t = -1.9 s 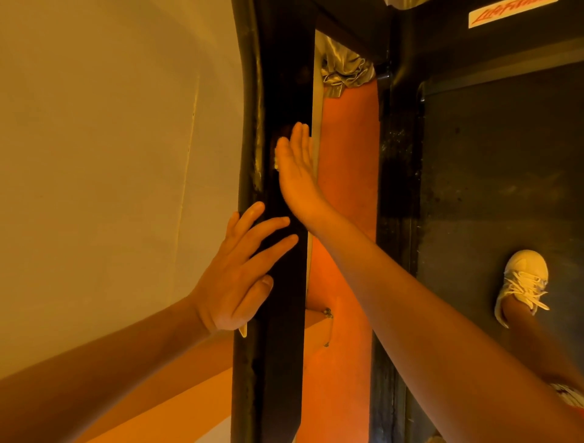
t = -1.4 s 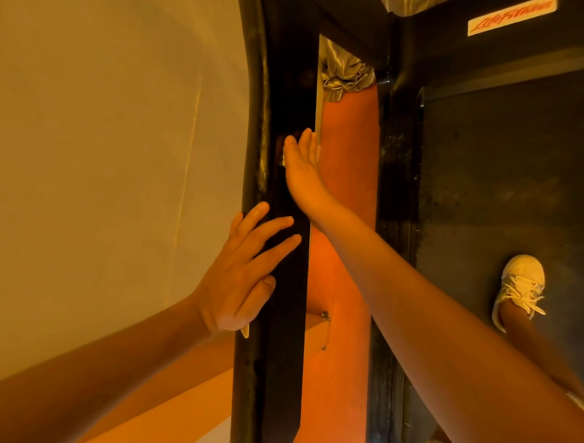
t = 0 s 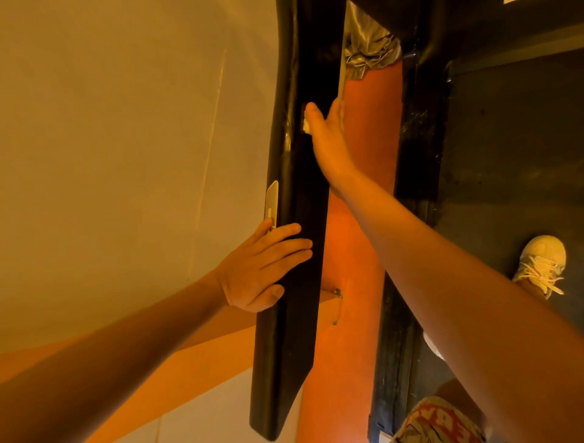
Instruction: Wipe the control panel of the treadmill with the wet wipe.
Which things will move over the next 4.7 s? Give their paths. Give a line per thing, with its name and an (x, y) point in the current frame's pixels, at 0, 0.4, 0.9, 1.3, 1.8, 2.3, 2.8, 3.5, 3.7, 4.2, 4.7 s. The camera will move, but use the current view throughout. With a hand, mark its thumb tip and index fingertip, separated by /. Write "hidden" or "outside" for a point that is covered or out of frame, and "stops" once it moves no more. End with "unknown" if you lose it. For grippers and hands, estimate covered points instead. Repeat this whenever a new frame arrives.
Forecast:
white folded wet wipe: (307, 124) (302, 130) (299, 128) (298, 142) (298, 146) (309, 149) (305, 149) (299, 150) (298, 150) (287, 145) (292, 159)
right hand: (309, 108)/(334, 100) (304, 112)/(328, 111) (307, 115)/(329, 114) (305, 127)/(326, 119) (302, 126)/(324, 117) (313, 132)/(335, 132) (306, 126)/(329, 126) (303, 126)/(329, 125) (306, 128)/(327, 127) (296, 129)/(325, 132) (304, 142)/(324, 137)

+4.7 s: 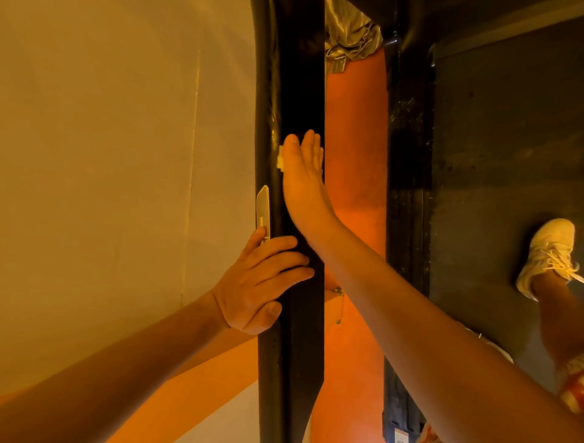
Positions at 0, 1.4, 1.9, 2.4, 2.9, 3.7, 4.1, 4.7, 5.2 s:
white folded wet wipe: (281, 159) hidden (297, 172) (294, 170) (292, 172) (282, 182) (276, 181) (277, 190) (277, 197)
left hand: (289, 284)/(310, 257) (289, 286)/(309, 259) (291, 286)/(309, 257) (291, 287)/(309, 260) (295, 289)/(307, 257) (296, 354)/(304, 306) (297, 354)/(307, 308) (300, 354)/(307, 308) (301, 352)/(309, 310)
right hand: (293, 140)/(314, 132) (304, 143)/(324, 144) (304, 154)/(325, 154) (300, 153)/(321, 151) (297, 156)/(318, 149) (291, 168)/(314, 158) (287, 165)/(312, 156) (295, 164)/(322, 165) (286, 181)/(314, 172)

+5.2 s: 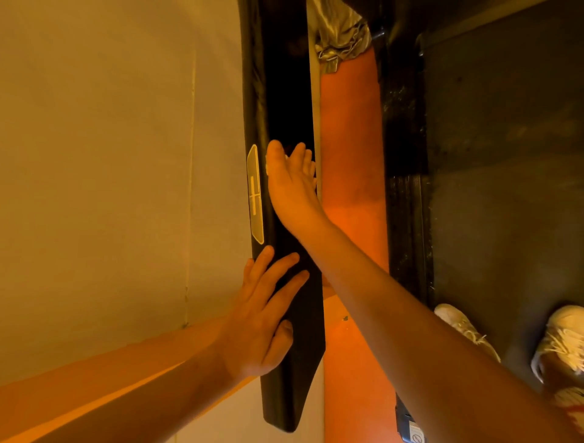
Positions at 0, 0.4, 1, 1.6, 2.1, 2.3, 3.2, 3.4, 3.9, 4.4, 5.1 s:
white folded wet wipe: (267, 164) (271, 163) (273, 150) (278, 162) (276, 174) (276, 179) (286, 187) (283, 189) (283, 190) stops
left hand: (295, 304)/(302, 266) (294, 308)/(302, 268) (294, 309)/(300, 264) (296, 311)/(301, 264) (295, 310)/(303, 264) (296, 311)/(302, 264) (296, 310)/(301, 266) (293, 312)/(302, 267) (290, 310)/(297, 265) (297, 377)/(288, 331) (294, 375)/(289, 329)
right hand: (273, 144)/(302, 140) (276, 143)/(300, 141) (281, 135)/(304, 139) (282, 146)/(306, 146) (285, 153)/(306, 157) (278, 156)/(296, 164) (292, 171)/(314, 170) (288, 174)/(305, 174) (288, 175)/(308, 175) (289, 180)/(309, 178) (291, 186)/(313, 186)

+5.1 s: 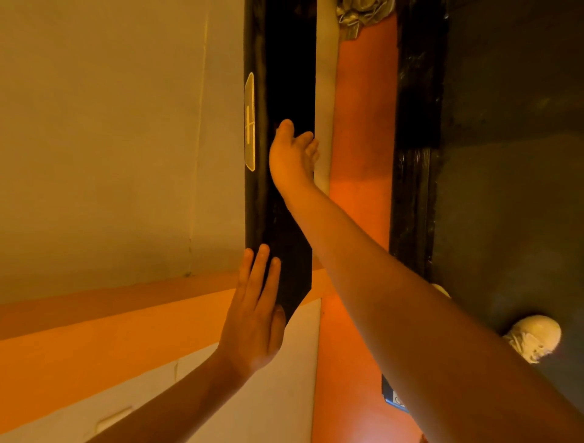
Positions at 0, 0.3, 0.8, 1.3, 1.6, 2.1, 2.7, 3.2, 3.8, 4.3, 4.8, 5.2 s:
white folded wet wipe: (277, 132) (278, 135) (272, 138) (277, 141) (272, 152) (282, 152) (274, 172) (274, 172) (276, 169) (269, 186) (284, 187) (278, 196)
left hand: (277, 297)/(275, 255) (276, 297)/(274, 253) (275, 297)/(274, 256) (277, 296)/(272, 255) (278, 298)/(274, 255) (278, 298)/(274, 253) (279, 298)/(275, 254) (279, 295)/(275, 255) (280, 295)/(275, 255) (289, 296)/(276, 255) stops
right hand: (287, 124)/(311, 130) (289, 127)/(312, 134) (282, 131)/(305, 140) (284, 134)/(306, 144) (281, 141)/(299, 145) (289, 147)/(312, 153) (281, 159)/(299, 160) (281, 162)/(295, 163) (284, 157)/(305, 155) (279, 170)/(302, 164) (291, 175)/(312, 172) (283, 179)/(306, 177)

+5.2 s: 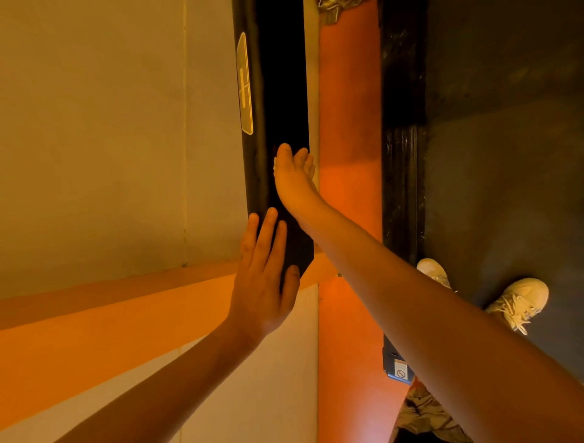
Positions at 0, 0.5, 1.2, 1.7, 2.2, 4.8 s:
white folded wet wipe: (276, 166) (277, 177) (275, 187) (277, 183) (284, 220) hidden
left hand: (294, 260)/(280, 219) (266, 235)/(273, 192) (283, 260)/(262, 217) (281, 261)/(259, 224) (281, 261)/(261, 223) unknown
right hand: (281, 146)/(302, 147) (286, 159)/(305, 151) (283, 165)/(304, 159) (287, 166)/(305, 161) (290, 194)/(303, 174) unknown

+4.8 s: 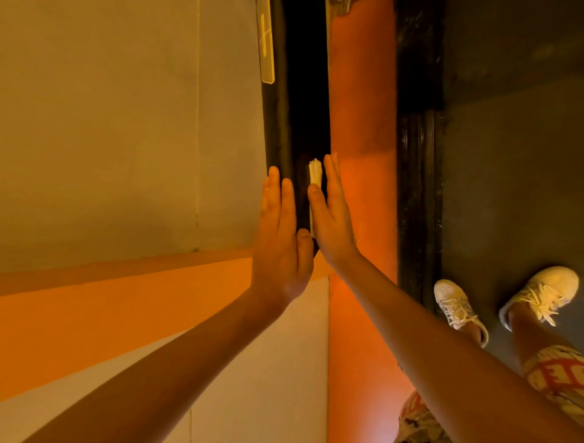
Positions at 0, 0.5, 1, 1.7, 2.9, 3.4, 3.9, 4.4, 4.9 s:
white folded wet wipe: hidden (317, 177) (342, 148) outside hidden hidden hidden hidden hidden

